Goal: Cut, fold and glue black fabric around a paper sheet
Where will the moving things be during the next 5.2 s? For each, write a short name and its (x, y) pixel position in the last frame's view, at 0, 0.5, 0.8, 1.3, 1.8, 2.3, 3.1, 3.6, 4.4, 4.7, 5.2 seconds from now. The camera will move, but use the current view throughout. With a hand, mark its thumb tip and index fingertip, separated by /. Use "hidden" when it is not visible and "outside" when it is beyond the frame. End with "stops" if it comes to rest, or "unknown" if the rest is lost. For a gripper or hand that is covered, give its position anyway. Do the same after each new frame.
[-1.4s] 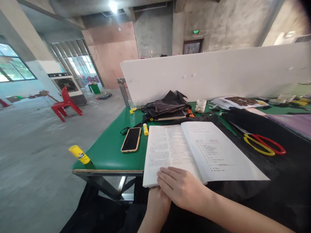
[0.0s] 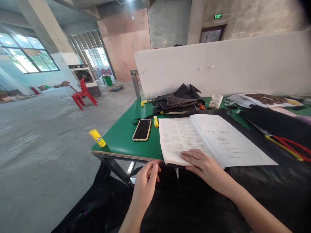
white paperback book: (202, 141) (202, 140) (203, 140) (208, 139) (211, 136) (215, 135) (210, 139) (207, 139) (204, 140) (203, 142) (203, 144)
left hand: (157, 165)/(162, 162) (164, 165)/(169, 160) (165, 159)/(171, 156) (165, 128)/(169, 124) (169, 123)/(170, 116) (174, 125)/(175, 122) (177, 127)/(177, 125) (166, 117)/(164, 115) (160, 116)/(162, 112) (149, 157)/(150, 159) (164, 166)/(171, 165)
right hand: (188, 167)/(180, 155) (189, 166)/(181, 154) (179, 163)/(174, 148) (196, 150)/(191, 141) (218, 145)/(213, 143) (237, 142)/(232, 140) (209, 142)/(205, 139) (201, 141)/(198, 138) (179, 171)/(173, 157) (182, 183)/(175, 162) (244, 179)/(243, 184)

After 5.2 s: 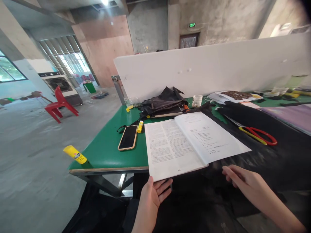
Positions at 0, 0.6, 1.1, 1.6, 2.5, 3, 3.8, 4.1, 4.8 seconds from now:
large black fabric piece: (204, 184) (204, 184) (204, 184) (204, 184) hidden hidden (159, 162) (160, 162) (169, 166)
left hand: (151, 173)/(159, 170) (146, 167)/(148, 164) (139, 175)/(141, 182) (201, 154)/(196, 142) (200, 154)/(198, 143) (189, 162)/(188, 149) (126, 177)/(127, 172) (129, 175)/(130, 171) (146, 182)/(145, 177)
right hand: (224, 172)/(224, 177) (235, 163)/(234, 174) (257, 145)/(262, 135) (203, 146)/(201, 134) unknown

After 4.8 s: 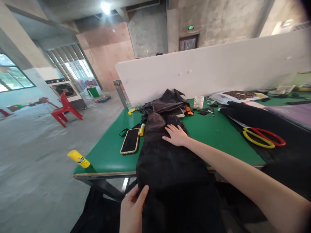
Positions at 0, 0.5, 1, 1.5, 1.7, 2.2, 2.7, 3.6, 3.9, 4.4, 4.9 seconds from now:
large black fabric piece: (171, 170) (200, 168) (208, 167) (201, 168) (195, 167) (195, 170) (194, 161) stops
left hand: (149, 186)/(148, 181) (181, 184)/(182, 178) (174, 178)/(173, 174) (181, 177)/(179, 174) (177, 177)/(176, 173) (163, 173)/(161, 171) (188, 163)/(186, 149) (186, 171)/(185, 153) (184, 183)/(182, 160) (177, 182)/(179, 161) (166, 171)/(170, 164)
right hand: (163, 137)/(166, 127) (187, 135)/(186, 126) (177, 137)/(179, 128) unknown

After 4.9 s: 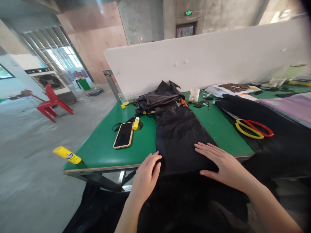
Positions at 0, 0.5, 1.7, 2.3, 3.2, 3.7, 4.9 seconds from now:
large black fabric piece: (182, 154) (182, 154) (199, 158) (196, 160) (197, 162) (196, 163) (189, 164)
left hand: (159, 165)/(163, 158) (163, 168)/(166, 159) (174, 179)/(184, 167) (159, 173)/(174, 167) (166, 165)/(171, 169) (162, 163)/(169, 172) unknown
right hand: (202, 171)/(195, 149) (195, 170)/(190, 150) (198, 165)/(187, 155) (196, 173)/(187, 156) (228, 159)/(222, 145) (224, 163)/(217, 148) (205, 199)/(196, 164)

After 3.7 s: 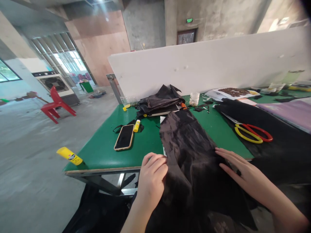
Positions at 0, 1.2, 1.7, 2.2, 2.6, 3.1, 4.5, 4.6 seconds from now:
white paperback book: (162, 120) (162, 120) (162, 120) (165, 140) (172, 139) (171, 128) (171, 128) hidden
large black fabric piece: (193, 165) (188, 166) (187, 166) (193, 164) (201, 157) (198, 154) (197, 158) (195, 154)
right hand: (222, 167)/(216, 152) (203, 202)/(194, 166) (209, 162)/(202, 145) (199, 171)/(192, 149) (195, 162)/(183, 147) (173, 167)/(155, 159) (169, 175)/(158, 166) (170, 174)/(159, 166)

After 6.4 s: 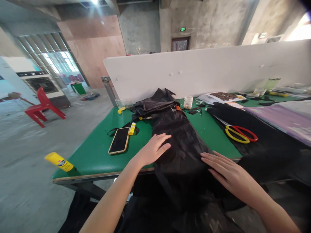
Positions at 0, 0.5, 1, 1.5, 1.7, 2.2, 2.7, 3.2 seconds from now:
left hand: (169, 146)/(174, 137) (169, 182)/(176, 161) (156, 178)/(159, 162) (143, 151)/(144, 152) (159, 156)/(160, 151) (173, 170)/(176, 154) (165, 183)/(167, 165) (168, 175)/(178, 168)
right hand: (212, 171)/(201, 159) (206, 180)/(196, 162) (197, 194)/(187, 170) (169, 211)/(159, 176) (159, 226)/(151, 184) (210, 178)/(195, 166) (230, 133)/(238, 133) (225, 133)/(236, 134)

